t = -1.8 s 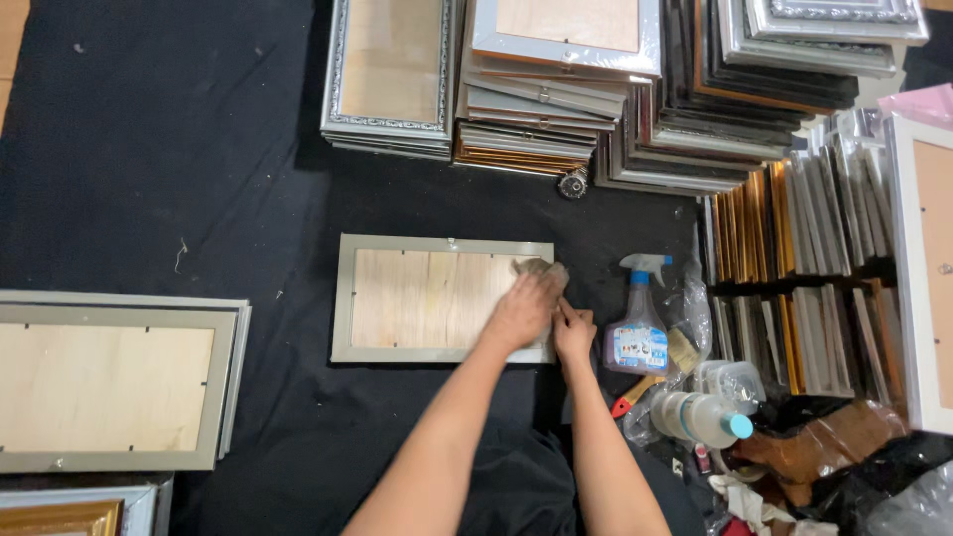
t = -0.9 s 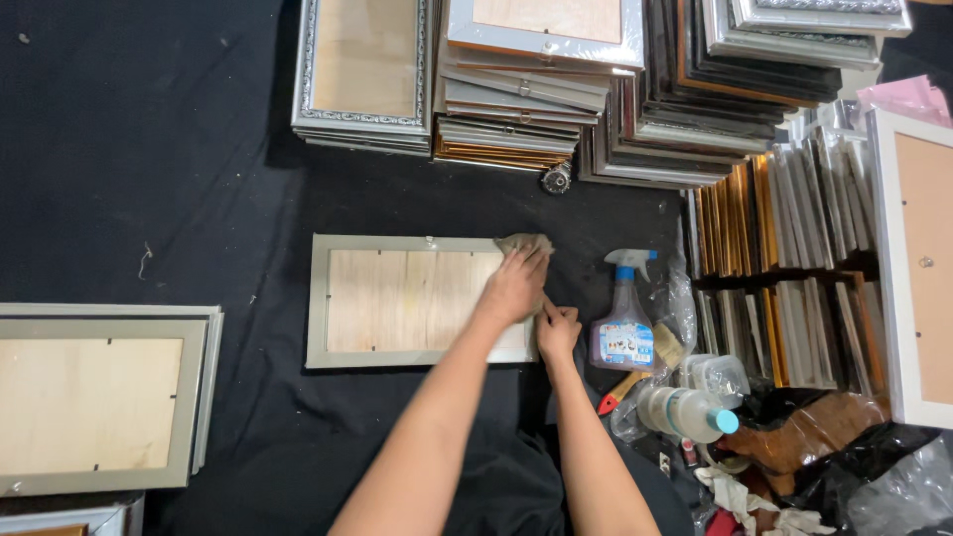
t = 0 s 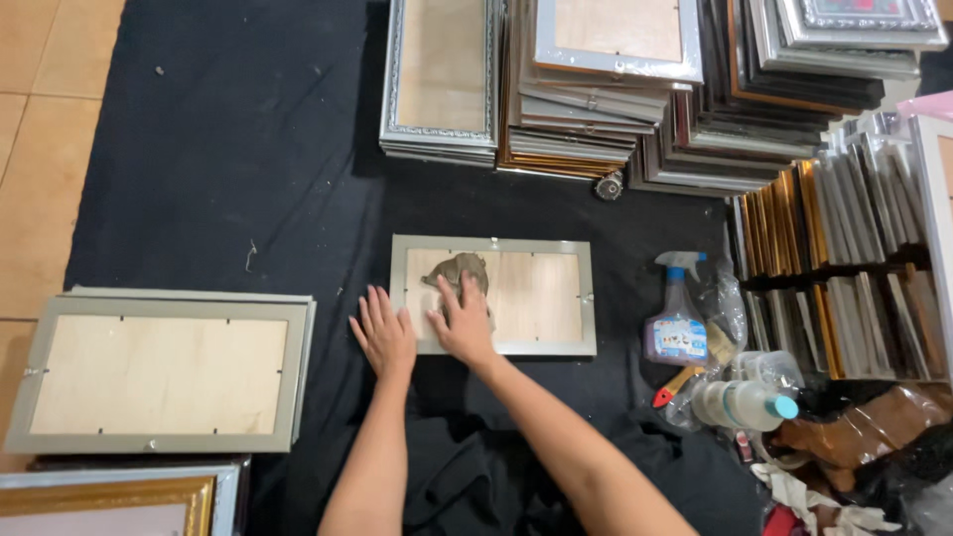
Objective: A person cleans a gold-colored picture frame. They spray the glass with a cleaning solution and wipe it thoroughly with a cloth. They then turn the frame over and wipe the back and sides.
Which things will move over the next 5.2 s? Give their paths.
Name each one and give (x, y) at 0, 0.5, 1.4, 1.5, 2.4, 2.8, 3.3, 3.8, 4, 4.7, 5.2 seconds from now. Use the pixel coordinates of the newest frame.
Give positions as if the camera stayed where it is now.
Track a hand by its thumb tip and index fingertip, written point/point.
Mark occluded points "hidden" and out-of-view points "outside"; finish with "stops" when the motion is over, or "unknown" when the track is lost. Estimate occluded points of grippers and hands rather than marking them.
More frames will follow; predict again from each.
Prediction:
gray-brown cleaning cloth: (457, 274) (445, 244) (500, 266) (570, 272) (584, 309) (420, 321) (559, 322) (456, 324) (605, 316) (510, 243) (431, 302)
left hand: (402, 311)/(382, 289) (395, 314)/(386, 291) (403, 314)/(391, 290) (402, 313)/(390, 290) (398, 305)/(396, 289) (383, 296)/(395, 283) (391, 303)/(393, 286) (398, 304)/(396, 290) (409, 312)/(395, 289) stops
right hand: (428, 312)/(438, 275) (445, 255)/(438, 239) (492, 286)/(488, 266) (563, 292)/(568, 271) (566, 317)/(578, 302) (406, 351)/(394, 324) (546, 335)/(553, 319) (454, 351)/(444, 325) (588, 329)/(603, 316) (500, 261)/(493, 236) (425, 331)/(416, 305)

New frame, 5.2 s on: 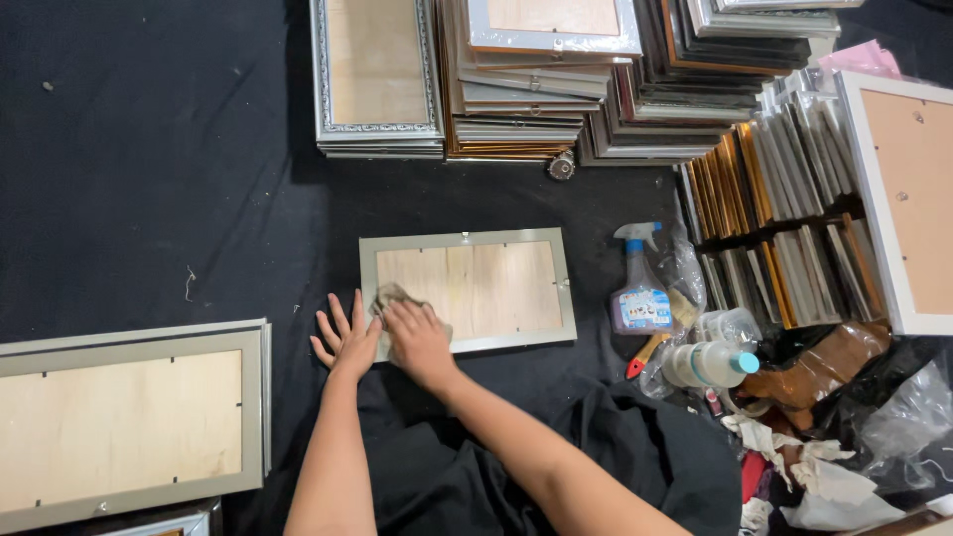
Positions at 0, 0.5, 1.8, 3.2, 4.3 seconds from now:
silver ornate picture frame: (466, 292) (466, 292) (464, 295) (457, 309) (468, 306)
gray-brown cleaning cloth: (396, 304) (552, 273) (560, 280) (561, 236) (455, 245)
left hand: (378, 318)/(359, 293) (378, 317)/(359, 292) (376, 319)/(357, 293) (343, 274)/(350, 283) (334, 287)/(360, 283)
right hand: (394, 334)/(382, 309) (542, 292)/(550, 270) (551, 299)/(569, 274) (565, 255)/(577, 231) (438, 290)/(439, 262)

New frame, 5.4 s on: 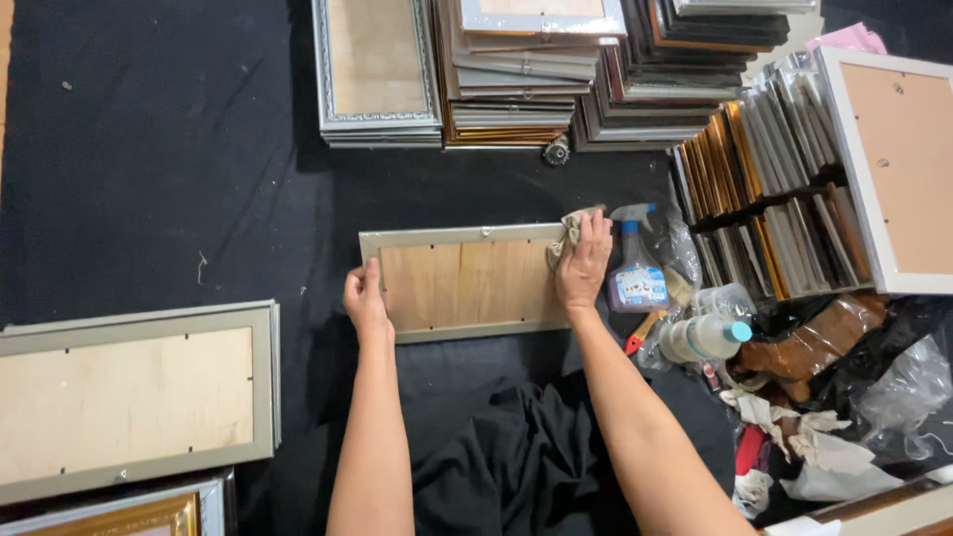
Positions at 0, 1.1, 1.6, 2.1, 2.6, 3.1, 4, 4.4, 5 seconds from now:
silver ornate picture frame: (476, 284) (474, 284) (482, 294) (467, 270) (460, 307) (415, 291) (135, 394) (127, 397) (116, 414)
gray-brown cleaning cloth: (573, 232) (586, 235) (594, 305) (574, 275) (577, 312) (561, 313) (302, 381) (338, 348) (475, 335)
left hand: (373, 261)/(373, 270) (368, 262)/(371, 269) (376, 264)/(376, 265) (330, 257)/(324, 270) (344, 305)/(330, 324) (279, 334)/(273, 334) outside outside (366, 347)/(340, 325)
right hand: (569, 240)/(585, 213) (575, 272)/(593, 241) (571, 289)/(583, 291) (566, 268)/(574, 254) (583, 258)/(560, 290) (525, 286)/(525, 273) (263, 367)/(288, 369) (256, 368)/(290, 359) (491, 300)/(478, 307)

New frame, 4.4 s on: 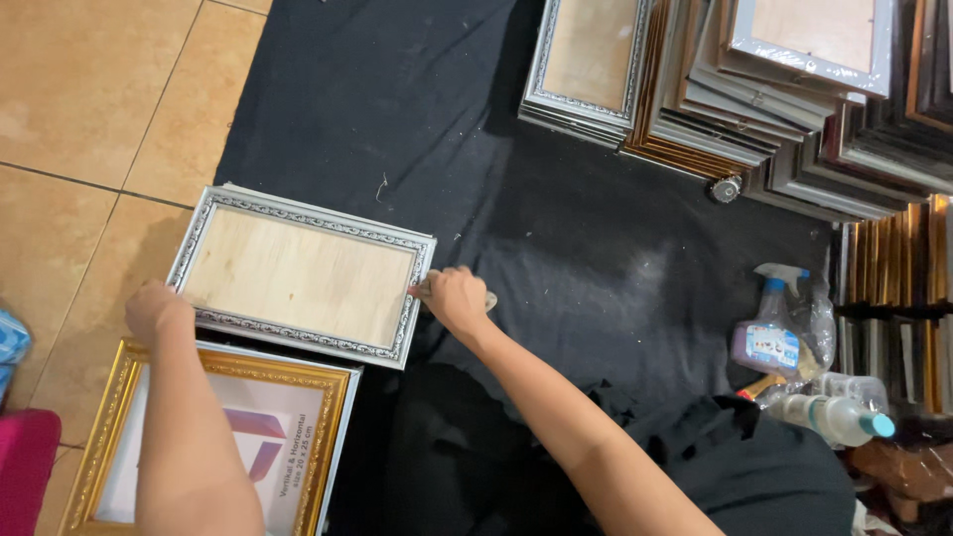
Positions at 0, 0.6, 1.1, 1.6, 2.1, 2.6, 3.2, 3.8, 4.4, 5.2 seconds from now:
silver ornate picture frame: (590, 48) (590, 48) (590, 48) (590, 48) (584, 36) (590, 38) (535, 177) (579, 298) (584, 277) (586, 269)
gray-brown cleaning cloth: (479, 299) (598, 338) (620, 302) (585, 179) (583, 164) (603, 165) (613, 306) (631, 358) (610, 368) (702, 322)
left hand: (155, 308)/(160, 301) (515, 306)/(501, 279) (547, 305)/(548, 290) (579, 330)/(546, 263) (523, 121)/(486, 104) (517, 89)/(510, 95) (435, 241)/(437, 240) (485, 236)/(484, 248) (497, 262)/(489, 241) (549, 318)/(500, 264)
right hand: (409, 290)/(437, 293) (622, 306)/(604, 309) (641, 270)/(621, 265) (601, 147)/(605, 146) (600, 127)/(608, 140) (609, 134)/(609, 137) (597, 261)/(585, 261) (656, 316)/(619, 321) (618, 327)/(599, 337) (726, 290)/(716, 289)

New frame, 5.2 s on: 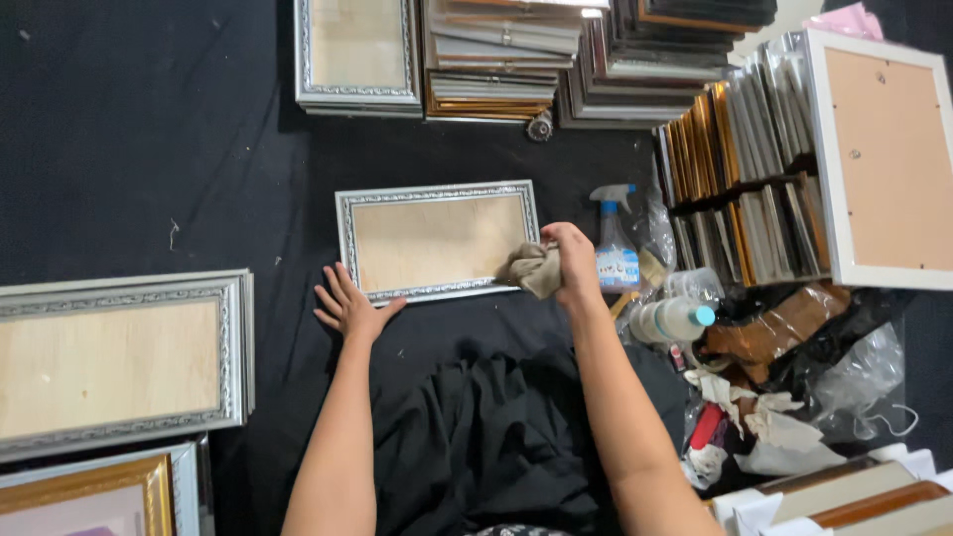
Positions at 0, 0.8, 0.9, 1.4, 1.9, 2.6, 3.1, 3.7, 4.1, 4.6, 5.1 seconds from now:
gray-brown cleaning cloth: (532, 268) (401, 262) (430, 260) (558, 277) (558, 277) (558, 277) (558, 277) (476, 230) (413, 224) (350, 237) (387, 202)
spray bottle with blue nozzle: (615, 250) (615, 250) (615, 250) (615, 250) (610, 241) (510, 305) (629, 253) (622, 246) stops
left hand: (405, 304)/(336, 265) (400, 298)/(339, 259) (398, 299)/(339, 260) (396, 297)/(338, 258) (393, 294)/(336, 255) (391, 295)/(336, 256) (393, 294)/(337, 255) (394, 293)/(337, 253) (394, 295)/(338, 257) (388, 302)/(334, 235) (389, 302)/(338, 234)
right hand: (550, 228)/(543, 229) (397, 281)/(390, 255) (426, 265)/(416, 251) (582, 225)/(597, 224) (591, 208)/(616, 187) (462, 246)/(470, 265) (586, 223)/(616, 193) (494, 236)/(487, 212) (431, 240)/(422, 227) (368, 261)/(351, 246) (383, 224)/(385, 198)

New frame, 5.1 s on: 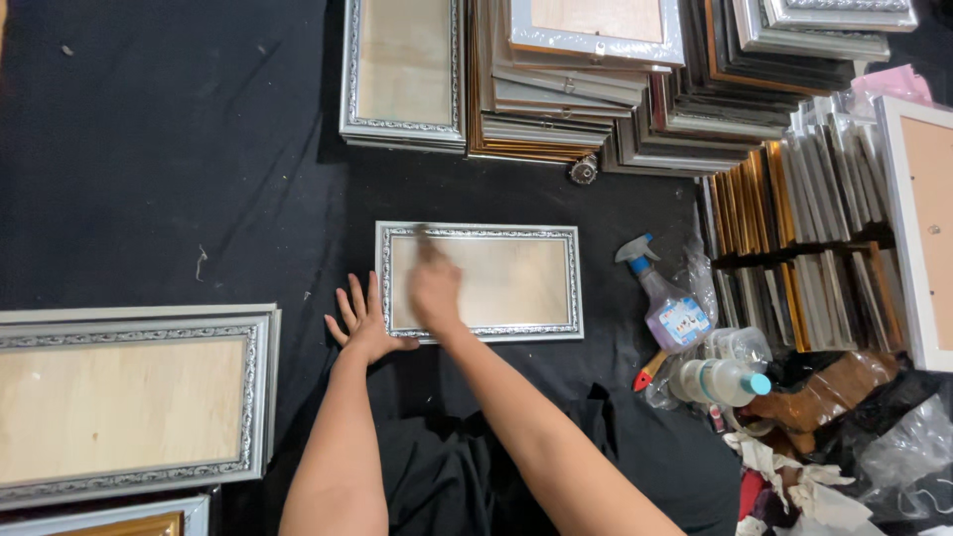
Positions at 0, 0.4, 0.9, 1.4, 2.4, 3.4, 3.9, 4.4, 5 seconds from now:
gray-brown cleaning cloth: (427, 246) (544, 223) (547, 220) (391, 214) (361, 220) (357, 237) (529, 219) (473, 223) (542, 252)
right hand: (417, 265)/(422, 239) (546, 235)/(550, 223) (547, 233)/(543, 222) (385, 234)/(385, 207) (371, 241)/(366, 217) (362, 254)/(359, 231) (540, 234)/(541, 220) (460, 239)/(468, 216) (542, 273)/(547, 256)

